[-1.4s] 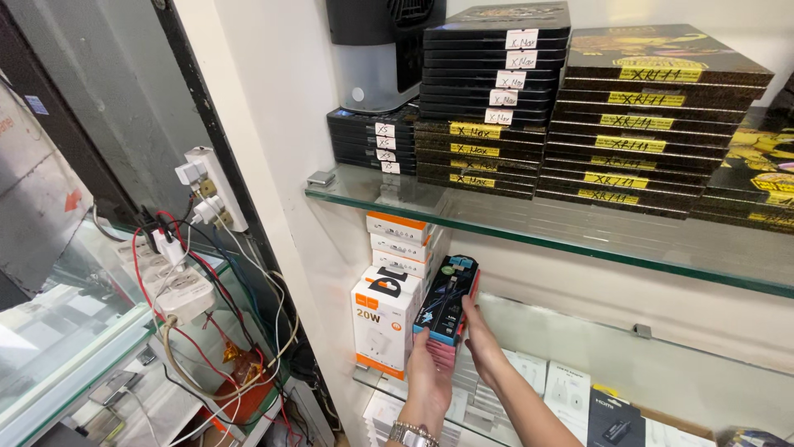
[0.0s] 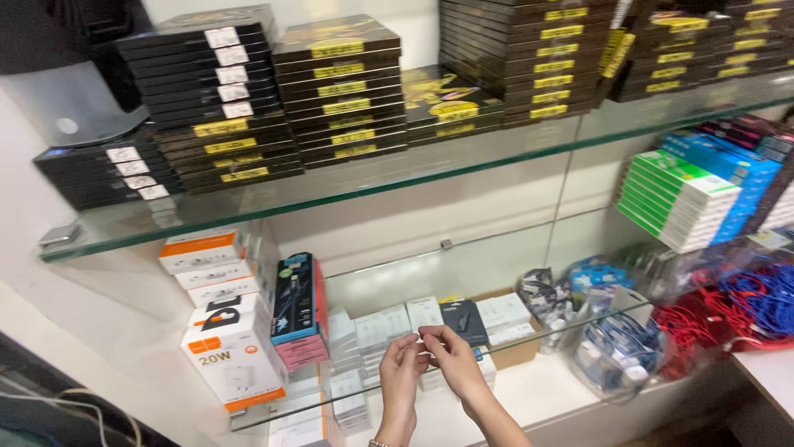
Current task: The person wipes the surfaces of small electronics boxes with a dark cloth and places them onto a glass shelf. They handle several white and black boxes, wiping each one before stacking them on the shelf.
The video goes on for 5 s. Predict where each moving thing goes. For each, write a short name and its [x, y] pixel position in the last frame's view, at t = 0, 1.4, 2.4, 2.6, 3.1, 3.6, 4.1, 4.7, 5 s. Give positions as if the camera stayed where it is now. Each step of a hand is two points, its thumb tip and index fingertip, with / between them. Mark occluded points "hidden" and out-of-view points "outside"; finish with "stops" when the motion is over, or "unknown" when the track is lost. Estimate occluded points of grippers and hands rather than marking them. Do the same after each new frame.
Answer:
black and green cable box: hidden outside outside outside outside outside outside outside [791, 419]
left hand: [413, 343]/[419, 337] outside outside outside outside outside outside [731, 345]/[740, 345] [712, 385]/[701, 391]
right hand: [427, 335]/[418, 331] outside outside outside outside outside outside outside outside

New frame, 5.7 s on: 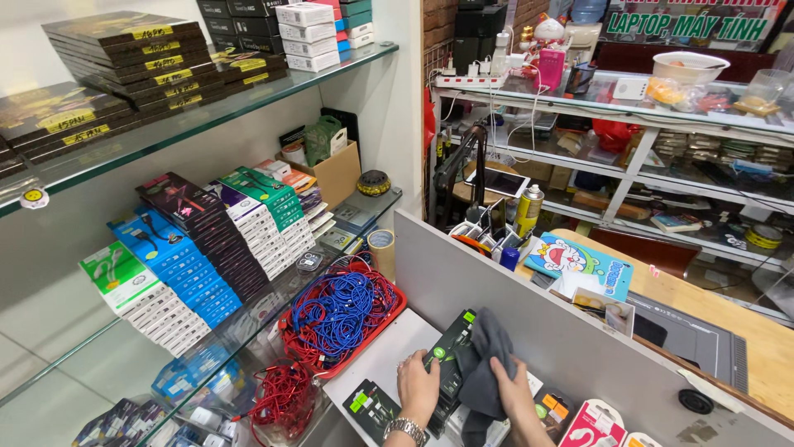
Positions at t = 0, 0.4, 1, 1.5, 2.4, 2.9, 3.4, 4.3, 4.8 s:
dark grey cloth: [485, 366] [449, 335] [395, 337] [387, 327] [354, 352] [460, 326] [516, 339] [438, 349] [405, 341]
black and green cable box: [450, 353] [438, 385] [373, 425] [368, 424] outside [368, 411] [356, 404] stops
black and green cable box: hidden hidden [451, 373] [451, 373] [451, 373] [451, 373] [451, 373] [400, 378] [401, 418]
left hand: [435, 358]/[425, 352] [437, 367]/[442, 357] [379, 357]/[383, 344] [399, 385]/[392, 357] [348, 367]/[350, 350] [342, 387]/[334, 382] [432, 370]/[397, 345] [382, 351]/[393, 344] [392, 361]/[402, 348]
right hand: [495, 358]/[511, 356] [449, 360]/[476, 328] [399, 379]/[417, 338] [396, 351]/[410, 318] [366, 387]/[372, 344] [465, 331]/[482, 309] [532, 338]/[550, 333] [439, 350]/[450, 337] [413, 373]/[425, 346]

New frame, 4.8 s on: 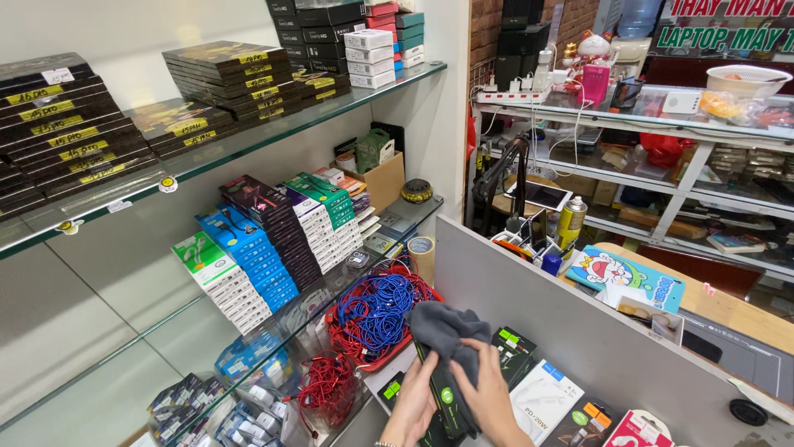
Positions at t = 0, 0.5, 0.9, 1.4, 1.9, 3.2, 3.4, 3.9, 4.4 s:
dark grey cloth: [447, 333] [455, 322] [521, 347] [545, 369] [536, 371] [468, 318] [478, 328] [483, 317] [470, 325]
black and green cable box: [445, 391] [439, 363] [411, 386] [421, 406] [398, 389] stops
black and green cable box: [511, 351] [511, 351] [511, 351] [511, 351] [493, 351] [451, 346] [459, 342] [457, 344] [420, 328]
left hand: [432, 352]/[442, 343] [450, 370]/[443, 344] [397, 368]/[390, 359] [416, 393]/[376, 387] [499, 397]/[459, 342] [460, 352]/[459, 324] [467, 360]/[462, 336] [469, 348]/[469, 328] [423, 327]/[423, 319]
right hand: [453, 362]/[465, 339] [459, 330]/[469, 315] [534, 336]/[549, 333] [561, 353]/[572, 351] [541, 362]/[559, 361] [469, 321]/[478, 309] [477, 319]/[489, 304] [491, 307]/[492, 299] [463, 330]/[478, 313]

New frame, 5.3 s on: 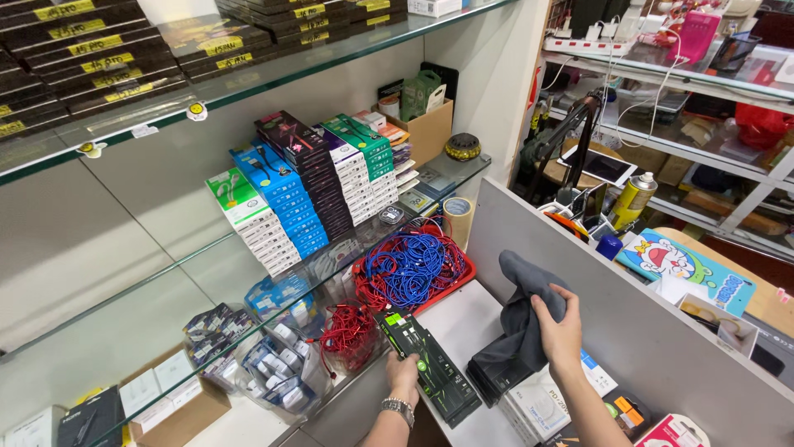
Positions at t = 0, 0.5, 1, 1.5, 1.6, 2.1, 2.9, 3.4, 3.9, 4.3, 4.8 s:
dark grey cloth: [521, 317] [526, 315] [554, 321] [591, 332] [582, 330] [522, 321] [525, 309] [520, 302] [549, 339] [569, 339] [583, 357]
black and green cable box: [426, 361] [441, 364] [448, 349] [448, 349] [448, 349] [448, 349] [448, 349] [448, 349] hidden hidden hidden
black and green cable box: hidden [514, 346] [514, 346] [555, 340] [542, 333] [514, 331] [511, 336] [513, 347] [438, 359] [451, 361] [426, 343]
black and green cable box: hidden hidden hidden hidden [503, 362] [503, 362] [503, 362] [503, 362] [503, 362] [503, 362] [520, 345]
left hand: [417, 356]/[407, 349] [433, 371]/[410, 363] [526, 375]/[502, 324] [521, 390]/[497, 330] [522, 375]/[485, 323] [492, 317]/[490, 305] [493, 347]/[492, 320] [498, 344]/[498, 321] [420, 347]/[407, 337] [446, 354]/[420, 327] [505, 390]/[486, 327]
right hand: [533, 299]/[553, 289] [537, 305]/[553, 294] [563, 312]/[580, 301] [591, 334]/[606, 322] [587, 331]/[601, 322] [519, 324]/[538, 301] [530, 302]/[541, 290] [525, 300]/[540, 286] [563, 323]/[579, 314] [580, 325]/[589, 315] [592, 349]/[598, 340]

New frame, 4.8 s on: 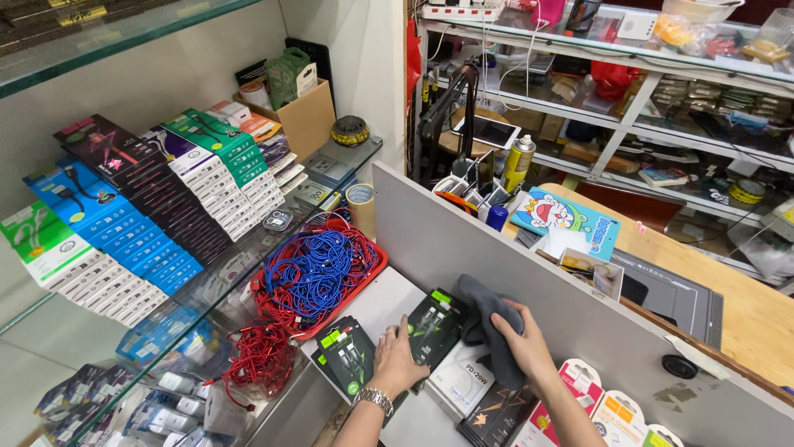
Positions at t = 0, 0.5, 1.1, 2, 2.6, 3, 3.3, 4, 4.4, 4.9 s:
dark grey cloth: [490, 323] [430, 306] [407, 277] [409, 286] [396, 338] [346, 295] [411, 333] [475, 310] [480, 317] [427, 290]
black and green cable box: [431, 328] [402, 325] [390, 346] [380, 350] [357, 344] [331, 336] [335, 328] [340, 354] stops
black and green cable box: hidden hidden hidden hidden [431, 350] [431, 350] [431, 350] [431, 350] [439, 332] [421, 293]
left hand: [427, 372]/[401, 314] [383, 307]/[387, 294] [381, 315]/[384, 298] [385, 344]/[384, 323] [335, 316]/[348, 303] [328, 321]/[347, 303] [294, 315]/[313, 306] [402, 340]/[385, 311] [431, 348]/[412, 333] [414, 296]/[417, 288]
right hand: [495, 314]/[502, 302] [423, 317]/[436, 292] [406, 311]/[419, 283] [411, 292]/[425, 270] [393, 332]/[399, 309] [353, 335]/[360, 301] [414, 318]/[425, 290] [483, 302]/[494, 286] [488, 306]/[495, 292] [430, 308]/[437, 297]

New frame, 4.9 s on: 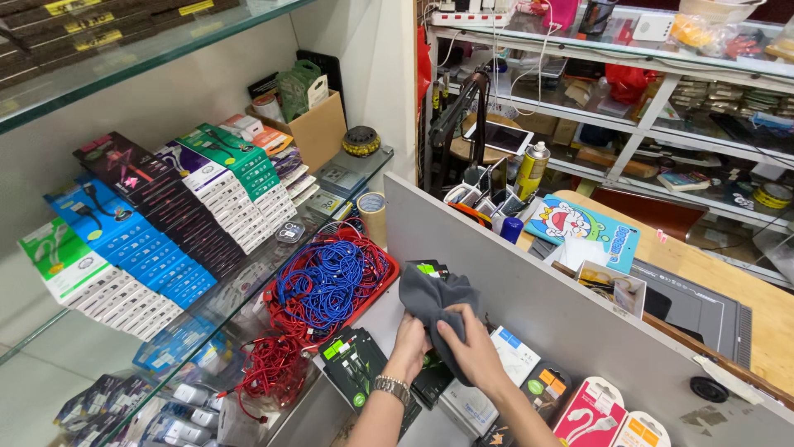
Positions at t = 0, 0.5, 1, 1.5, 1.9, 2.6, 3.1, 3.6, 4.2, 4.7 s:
dark grey cloth: [437, 304] [452, 293] [439, 298] [442, 300] [421, 355] [458, 319] [487, 323] [489, 326] [447, 299] [403, 300]
black and green cable box: [431, 310] [406, 357] [395, 361] [393, 387] [343, 356] [356, 376] [343, 374] stops
black and green cable box: hidden hidden hidden hidden hidden [428, 377] [445, 356] [443, 346] [414, 347] [377, 364]
left hand: [424, 308]/[427, 299] [407, 337]/[407, 318] [412, 363]/[407, 323] [413, 374]/[405, 332] [353, 327]/[338, 299] [349, 367]/[307, 350] [436, 361]/[417, 339] [437, 340]/[426, 334] [408, 351]/[408, 332] [383, 372]/[384, 334]
right hand: [440, 323]/[447, 311] [449, 291]/[464, 271] [441, 292]/[456, 274] [444, 292]/[454, 278] [416, 332]/[429, 316] [462, 310]/[479, 291] [491, 316]/[504, 298] [491, 318]/[499, 306] [448, 298]/[466, 278] [394, 309]/[417, 275]

